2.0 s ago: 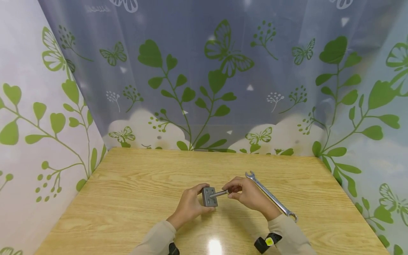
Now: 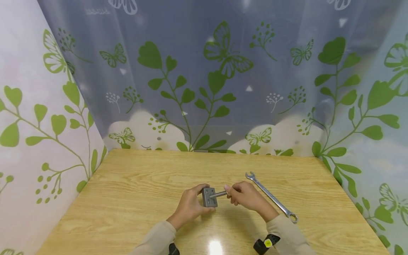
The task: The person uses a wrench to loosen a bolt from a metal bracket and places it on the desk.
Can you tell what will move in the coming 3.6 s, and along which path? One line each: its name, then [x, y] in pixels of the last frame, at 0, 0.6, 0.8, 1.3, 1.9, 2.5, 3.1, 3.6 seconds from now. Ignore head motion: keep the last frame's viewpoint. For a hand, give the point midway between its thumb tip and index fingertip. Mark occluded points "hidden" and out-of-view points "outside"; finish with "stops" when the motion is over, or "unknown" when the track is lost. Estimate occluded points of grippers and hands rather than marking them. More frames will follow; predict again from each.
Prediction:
gray square metal bracket: [209, 197] [208, 197] [208, 196] [208, 197] [208, 197] [202, 194] [200, 195] [202, 192]
long silver bolt: [220, 194] [219, 193] [219, 193] [220, 194] [219, 194] [226, 190] [232, 189] [231, 188]
left hand: [211, 193] [211, 193] [211, 193] [210, 193] [210, 193] [204, 191] stops
right hand: [226, 190] [223, 189] [223, 189] [225, 189] [223, 189] [230, 185] [237, 187] [236, 188]

